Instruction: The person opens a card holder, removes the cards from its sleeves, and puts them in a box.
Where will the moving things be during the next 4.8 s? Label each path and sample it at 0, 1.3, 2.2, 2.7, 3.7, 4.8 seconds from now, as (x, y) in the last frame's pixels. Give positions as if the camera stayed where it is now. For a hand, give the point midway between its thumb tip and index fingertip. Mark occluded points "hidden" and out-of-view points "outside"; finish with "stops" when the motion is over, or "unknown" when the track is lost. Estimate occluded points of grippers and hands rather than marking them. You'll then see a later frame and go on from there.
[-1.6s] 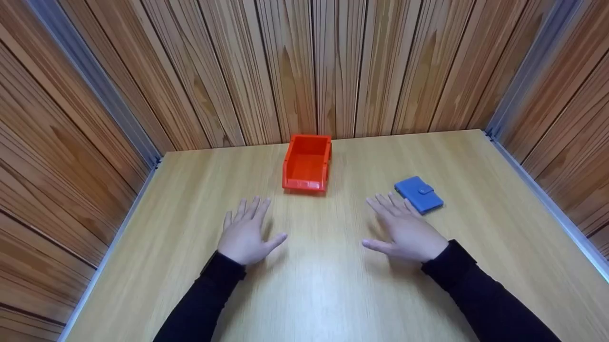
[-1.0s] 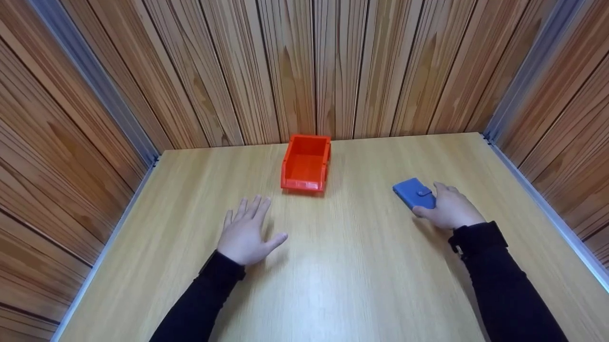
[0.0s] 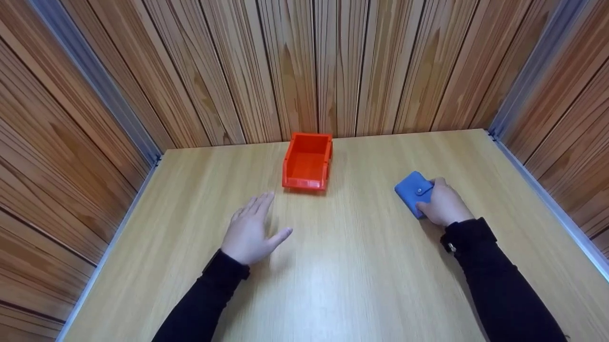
blue card holder: (417, 194) (343, 223) (347, 236) (350, 240) (348, 236) (352, 241)
left hand: (286, 211) (343, 219) (350, 231) (352, 234) (348, 230) (347, 235)
right hand: (429, 192) (356, 222) (353, 236) (359, 241) unknown

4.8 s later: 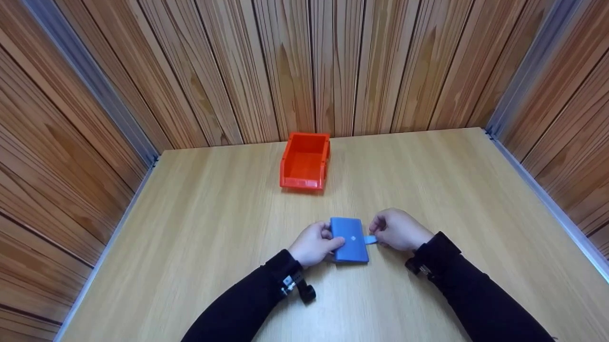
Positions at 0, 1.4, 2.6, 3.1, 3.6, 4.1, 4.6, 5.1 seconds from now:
blue card holder: (349, 240) (355, 243) (331, 240) stops
left hand: (345, 235) (368, 247) (312, 230) stops
right hand: (379, 236) (379, 235) (379, 235) (379, 234) (341, 223) (339, 239) stops

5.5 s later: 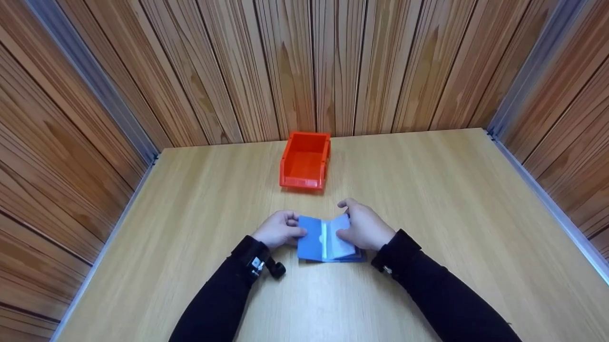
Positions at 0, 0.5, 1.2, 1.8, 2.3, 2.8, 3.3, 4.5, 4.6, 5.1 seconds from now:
right hand: (343, 219) (326, 225) (320, 255) (352, 236) (352, 235) (338, 217) (319, 254) (333, 236) stops

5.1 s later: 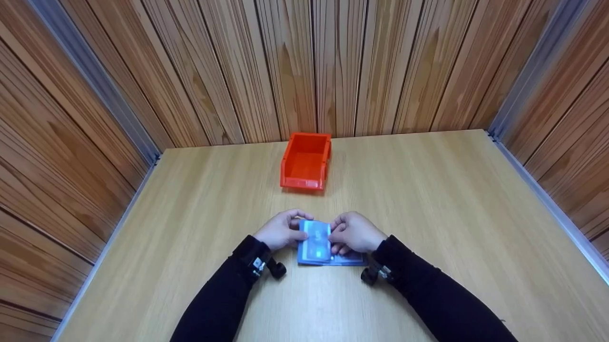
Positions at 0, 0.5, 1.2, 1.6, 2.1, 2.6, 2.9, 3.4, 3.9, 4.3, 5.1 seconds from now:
blue card: (321, 241) (329, 240) (341, 233) (341, 231) (341, 207) (319, 157) (313, 153) (306, 161) (309, 171) stops
right hand: (334, 237) (343, 232) (351, 225) (351, 222) (353, 201) (331, 152) (321, 147) (314, 156) (305, 161) (328, 200) (350, 238)

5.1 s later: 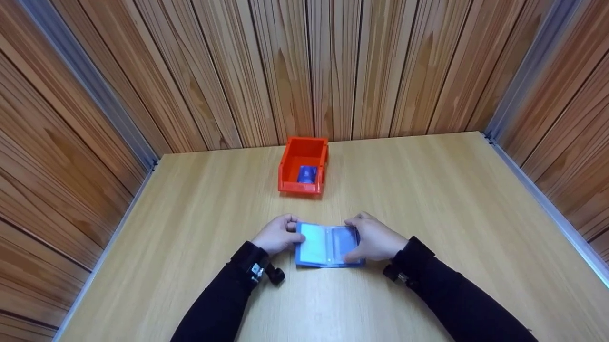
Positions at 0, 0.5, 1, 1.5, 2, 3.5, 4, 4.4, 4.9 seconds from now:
right hand: (348, 242) (348, 244) (347, 245) (348, 246) (348, 247) (322, 265) (322, 246) (327, 227) (329, 229)

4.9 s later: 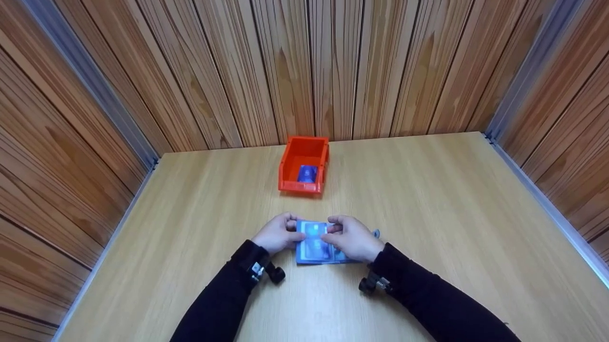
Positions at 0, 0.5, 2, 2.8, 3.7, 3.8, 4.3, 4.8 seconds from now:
blue card: (317, 241) (318, 243) (331, 241) (343, 231) (319, 171) (315, 166) (307, 161) (306, 162)
right hand: (329, 228) (330, 235) (342, 233) (352, 222) (329, 167) (325, 162) (313, 160) (315, 159)

